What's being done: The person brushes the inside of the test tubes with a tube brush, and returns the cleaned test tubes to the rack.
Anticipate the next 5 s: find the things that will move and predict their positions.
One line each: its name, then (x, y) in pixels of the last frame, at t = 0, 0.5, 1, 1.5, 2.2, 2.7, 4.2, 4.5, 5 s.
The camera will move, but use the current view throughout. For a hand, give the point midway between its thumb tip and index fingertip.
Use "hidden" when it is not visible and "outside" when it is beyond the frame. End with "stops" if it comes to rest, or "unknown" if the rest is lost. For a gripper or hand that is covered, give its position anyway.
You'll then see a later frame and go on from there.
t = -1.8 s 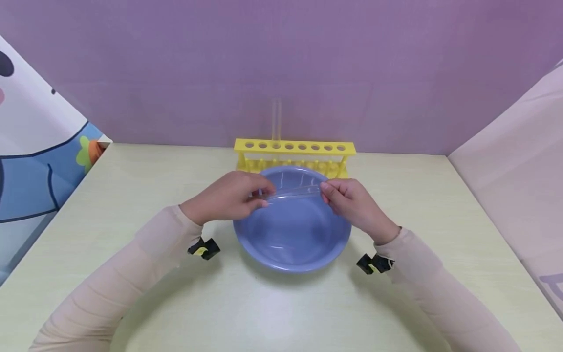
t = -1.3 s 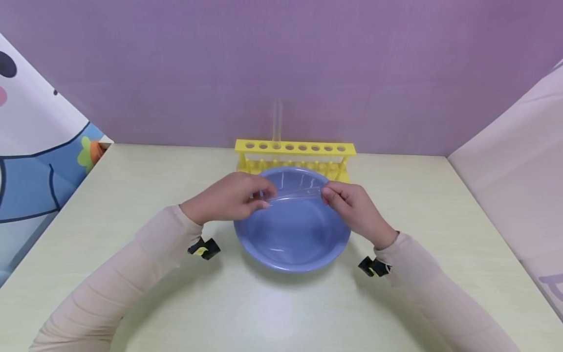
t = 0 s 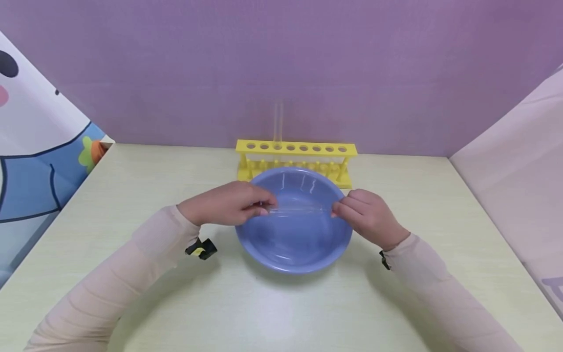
clear glass test tube: (264, 210) (261, 212) (259, 212) (258, 211) (253, 211) (248, 211) (230, 213) (227, 213) (223, 212)
wire-handled tube brush: (281, 210) (286, 212) (290, 212) (295, 211) (300, 210) (306, 210) (313, 212) (316, 212) (317, 210)
left hand: (269, 213) (268, 216) (268, 217) (268, 216) (262, 216) (258, 215) (242, 217) (239, 217) (234, 216)
right hand: (331, 211) (336, 212) (340, 212) (345, 210) (352, 210) (357, 210) (366, 212) (369, 211) (370, 208)

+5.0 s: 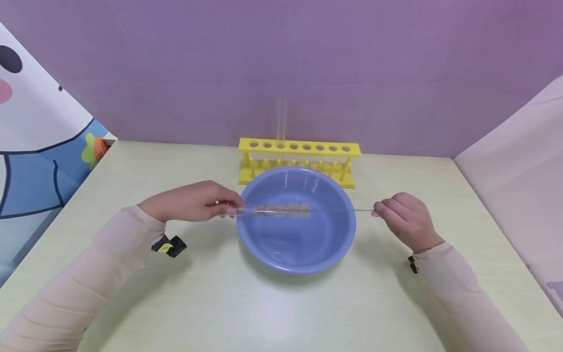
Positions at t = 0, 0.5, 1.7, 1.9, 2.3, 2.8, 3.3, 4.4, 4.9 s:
wire-handled tube brush: (320, 210) (323, 209) (343, 209) (346, 208) (345, 207) (342, 206) (344, 205) (336, 208) (336, 207)
left hand: (236, 215) (232, 214) (222, 214) (221, 215) (223, 215) (225, 215) stops
right hand: (374, 209) (378, 208) (399, 200) (402, 199) (402, 199) (401, 197) (403, 196) (393, 200) (392, 200)

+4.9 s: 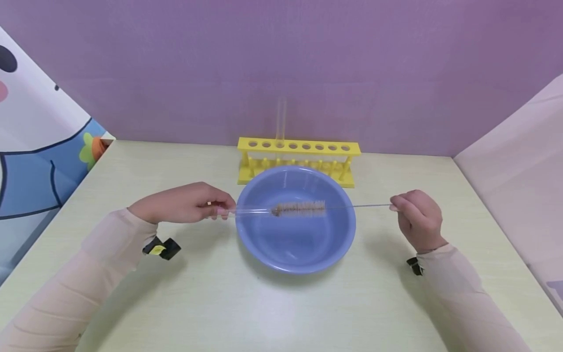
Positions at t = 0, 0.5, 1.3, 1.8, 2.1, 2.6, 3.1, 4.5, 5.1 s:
clear glass test tube: (223, 211) (226, 210) (230, 209) (234, 207) (234, 206) (237, 204) (240, 203) (249, 201) (253, 200)
wire-handled tube brush: (336, 207) (329, 206) (320, 203) (315, 201) (311, 200) (308, 200) (305, 200) (299, 197) (294, 198)
left hand: (228, 215) (232, 215) (235, 213) (238, 211) (238, 210) (240, 208) (241, 207) (251, 203) (255, 203)
right hand: (392, 200) (385, 200) (374, 200) (368, 201) (364, 202) (359, 204) (359, 207) (351, 201) (346, 201)

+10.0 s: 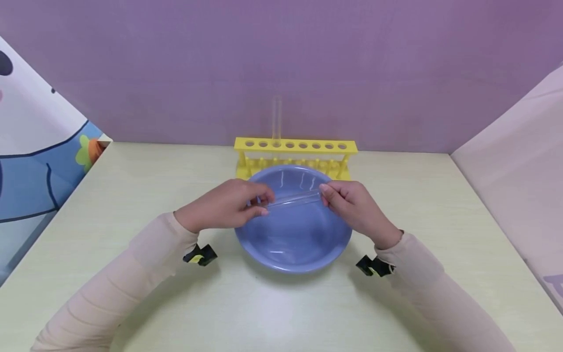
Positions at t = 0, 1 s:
wire-handled tube brush: (270, 204) (283, 199)
right hand: (322, 199) (335, 197)

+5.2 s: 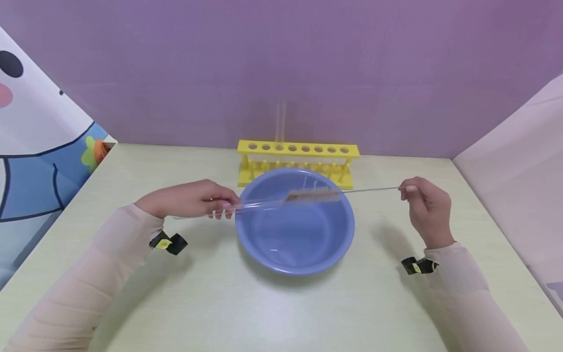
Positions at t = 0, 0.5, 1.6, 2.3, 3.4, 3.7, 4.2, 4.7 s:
clear glass test tube: (230, 208) (227, 209) (230, 209) (232, 209) (235, 205) (237, 202) (240, 203) (242, 203)
wire-handled tube brush: (347, 192) (351, 190) (346, 194) (341, 196) (327, 195) (323, 194) (318, 197) (315, 197)
left hand: (233, 212) (230, 213) (233, 212) (234, 212) (240, 209) (242, 206) (244, 207) (247, 207)
right hand: (402, 186) (405, 187) (401, 189) (394, 190) (378, 197) (375, 197) (371, 200) (368, 198)

